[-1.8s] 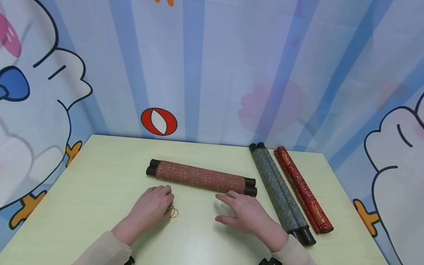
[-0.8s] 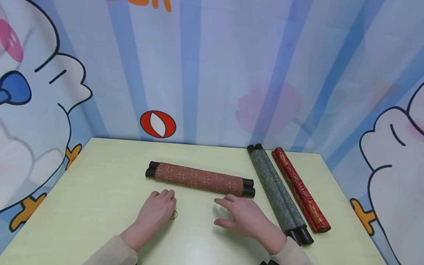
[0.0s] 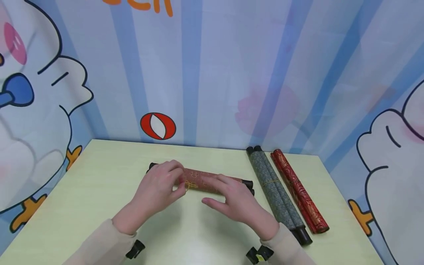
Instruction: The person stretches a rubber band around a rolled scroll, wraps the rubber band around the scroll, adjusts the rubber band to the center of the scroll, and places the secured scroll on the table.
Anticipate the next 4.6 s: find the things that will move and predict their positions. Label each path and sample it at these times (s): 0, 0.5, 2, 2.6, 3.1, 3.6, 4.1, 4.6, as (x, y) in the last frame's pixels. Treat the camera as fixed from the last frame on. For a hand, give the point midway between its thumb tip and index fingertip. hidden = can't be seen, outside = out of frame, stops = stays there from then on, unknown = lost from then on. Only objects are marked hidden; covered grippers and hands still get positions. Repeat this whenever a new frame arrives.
yellow rubber band: (189, 185) (195, 186) (192, 189) (210, 188) (206, 180) (205, 175) (204, 178) (199, 181)
left hand: (183, 181) (192, 176) (190, 171) (204, 179) (204, 178) (198, 175) (201, 174) (202, 168)
right hand: (203, 185) (195, 178) (200, 177) (208, 171) (211, 169) (213, 168) (207, 172) (207, 180)

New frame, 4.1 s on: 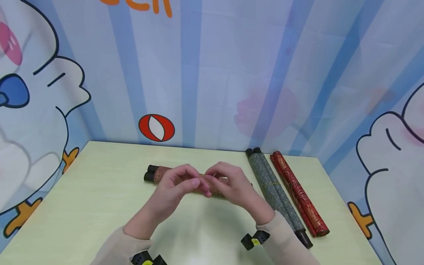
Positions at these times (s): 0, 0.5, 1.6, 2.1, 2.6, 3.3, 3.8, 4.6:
yellow rubber band: (203, 181) (198, 184) (197, 179) (196, 183) (193, 180) (181, 179) (174, 178) (168, 179)
left hand: (200, 177) (201, 171) (202, 169) (202, 173) (199, 173) (188, 172) (182, 171) (177, 172)
right hand: (206, 175) (206, 183) (214, 182) (212, 179) (211, 181) (210, 182) (215, 183) (217, 183)

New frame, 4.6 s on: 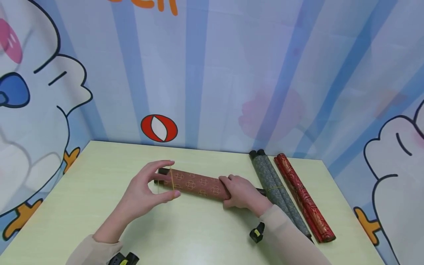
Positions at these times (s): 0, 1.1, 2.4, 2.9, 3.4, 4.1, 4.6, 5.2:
maroon patterned scroll: (209, 187) (223, 179) (218, 188) (219, 189) (218, 188) (215, 183) (216, 177) (217, 169)
yellow rubber band: (171, 182) (165, 172) (168, 181) (168, 183) (167, 182) (178, 180) (176, 172) (175, 167)
left hand: (180, 174) (174, 165) (180, 175) (180, 179) (175, 173) (179, 176) (179, 168) (177, 168)
right hand: (220, 185) (239, 180) (234, 184) (234, 185) (234, 185) (231, 179) (230, 173) (232, 166)

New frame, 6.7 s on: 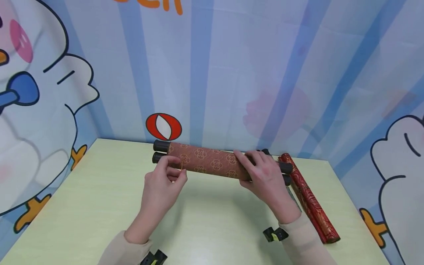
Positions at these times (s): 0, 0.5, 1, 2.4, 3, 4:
maroon patterned scroll: (221, 163) (221, 164) (226, 157) (231, 158) (224, 166) (225, 168)
yellow rubber band: (182, 163) (191, 162) (195, 159) (200, 160) (172, 160) (169, 156)
left hand: (186, 166) (196, 174) (198, 173) (195, 167) (184, 154) (180, 153)
right hand: (235, 162) (235, 165) (242, 163) (244, 163) (238, 169) (240, 171)

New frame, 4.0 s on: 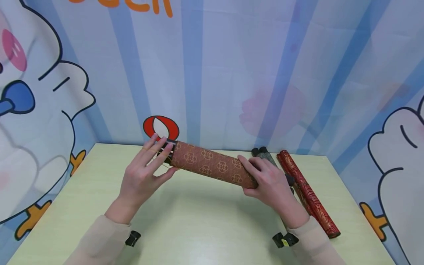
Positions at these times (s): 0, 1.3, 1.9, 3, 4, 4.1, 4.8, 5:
maroon patterned scroll: (223, 167) (218, 173) (219, 176) (218, 177) (221, 179) stops
yellow rubber band: (166, 158) (163, 161) (167, 168) (167, 172) (169, 175) (169, 175) (163, 176) (168, 177)
left hand: (176, 155) (171, 159) (173, 166) (178, 170) (182, 176) (181, 177) (176, 173) (173, 171)

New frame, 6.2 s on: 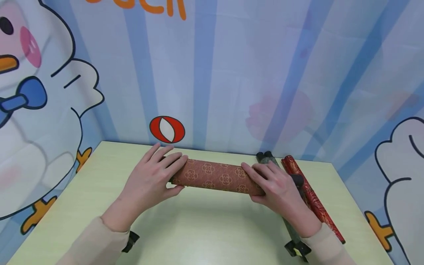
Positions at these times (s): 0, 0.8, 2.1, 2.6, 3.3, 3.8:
left hand: (187, 171) (189, 166) (196, 170) (205, 174) (207, 174) (211, 175)

